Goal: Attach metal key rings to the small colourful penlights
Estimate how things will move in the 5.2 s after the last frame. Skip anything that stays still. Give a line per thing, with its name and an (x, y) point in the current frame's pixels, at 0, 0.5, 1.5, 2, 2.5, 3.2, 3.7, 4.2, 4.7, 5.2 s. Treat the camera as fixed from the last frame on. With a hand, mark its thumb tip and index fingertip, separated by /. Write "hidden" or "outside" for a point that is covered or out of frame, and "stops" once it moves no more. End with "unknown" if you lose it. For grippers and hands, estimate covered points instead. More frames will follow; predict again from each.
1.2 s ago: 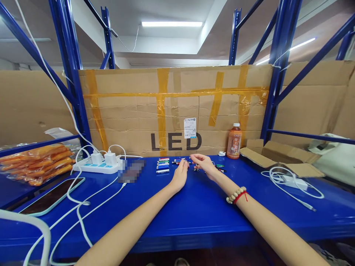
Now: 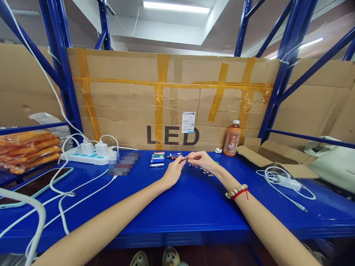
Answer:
small dark red penlight: (184, 159) (185, 163) (192, 170) (180, 188) (181, 191) (176, 159) (181, 157) (183, 161) (182, 162) (180, 160)
left hand: (185, 161)/(187, 163) (186, 164)/(185, 167) (193, 175)/(193, 172) (182, 191)/(183, 191) (182, 194)/(183, 191) (178, 161)/(180, 161) (180, 158)/(183, 156) (183, 163)/(186, 166) (183, 164)/(185, 166) (181, 162)/(183, 163)
right hand: (187, 162)/(185, 160) (188, 165)/(190, 165) (195, 175)/(194, 173) (184, 196)/(184, 189) (183, 199)/(188, 196) (176, 160)/(181, 164) (184, 159)/(182, 155) (184, 164)/(187, 165) (183, 163)/(184, 163) (182, 162)/(180, 160)

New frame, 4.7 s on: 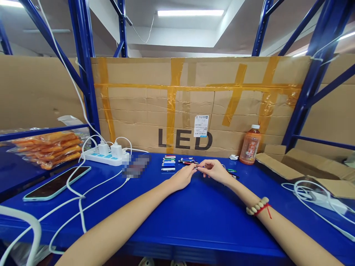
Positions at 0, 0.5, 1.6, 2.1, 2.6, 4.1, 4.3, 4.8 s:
right hand: (197, 169)/(197, 169) (196, 167)/(193, 165) (196, 167)/(194, 166) (198, 170)/(199, 170) (194, 167)/(197, 170) (205, 172)/(206, 170) (205, 169)/(207, 169) (200, 167)/(202, 170)

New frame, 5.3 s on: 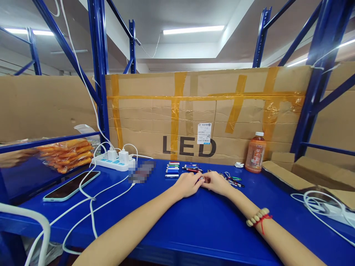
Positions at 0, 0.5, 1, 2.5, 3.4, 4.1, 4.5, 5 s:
small dark red penlight: (201, 178) (199, 178) (199, 177) (198, 170) (199, 172) stops
small metal key ring: hidden hidden hidden (201, 169) (202, 173) stops
left hand: (203, 180)/(201, 179) (201, 179)/(200, 178) (201, 179)/(199, 177) (198, 174)/(200, 172) (199, 174)/(204, 173) (201, 179)/(202, 181) (200, 179)/(203, 179) (199, 176)/(202, 174)
right hand: (200, 182)/(204, 185) (198, 183)/(201, 184) (200, 181)/(199, 181) (201, 169)/(200, 168) (202, 175)/(200, 173) (205, 179)/(208, 179) (204, 180)/(209, 179) (202, 176)/(206, 178)

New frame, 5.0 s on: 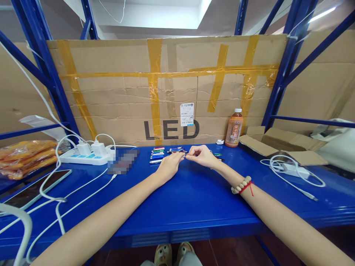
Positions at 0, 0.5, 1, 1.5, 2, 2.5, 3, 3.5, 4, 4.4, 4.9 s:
right hand: (185, 157)/(190, 159) (186, 156)/(188, 156) (185, 155)/(188, 157) (186, 161)/(189, 161) (185, 161)/(190, 162) (182, 159)/(190, 161) (194, 140)/(197, 145) (208, 152)/(207, 152) (201, 154)/(197, 152) stops

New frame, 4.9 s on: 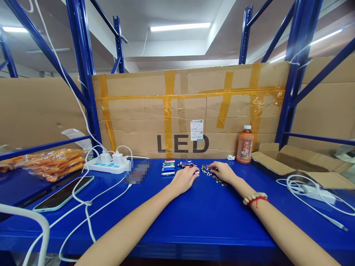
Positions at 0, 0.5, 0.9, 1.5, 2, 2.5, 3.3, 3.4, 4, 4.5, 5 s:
small metal key ring: hidden hidden hidden hidden hidden hidden (214, 167) (214, 167) (214, 155) (198, 166) (196, 167)
right hand: (211, 170)/(207, 167) (211, 170)/(208, 166) (212, 170)/(208, 167) (214, 166)/(211, 163) (214, 167)/(211, 163) (212, 165)/(210, 164) (212, 169)/(212, 167) (215, 169)/(213, 167) (214, 155)/(214, 155) (198, 167)/(197, 165) (196, 168)/(193, 168)

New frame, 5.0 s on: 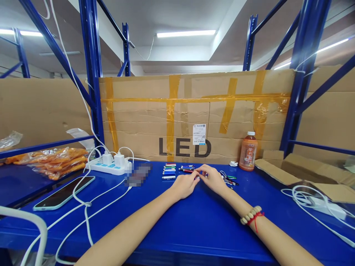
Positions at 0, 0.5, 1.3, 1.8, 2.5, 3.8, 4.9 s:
left hand: (199, 179)/(198, 175) (199, 179)/(198, 177) (193, 173)/(195, 173) (193, 172)/(195, 171) (194, 173)/(198, 169) (195, 177)/(195, 179) (194, 175)/(197, 170)
right hand: (198, 173)/(195, 172) (200, 175)/(194, 174) (198, 170)/(196, 169) (197, 170)/(195, 165) (198, 171)/(195, 165) (198, 178)/(201, 179) (198, 172)/(198, 175)

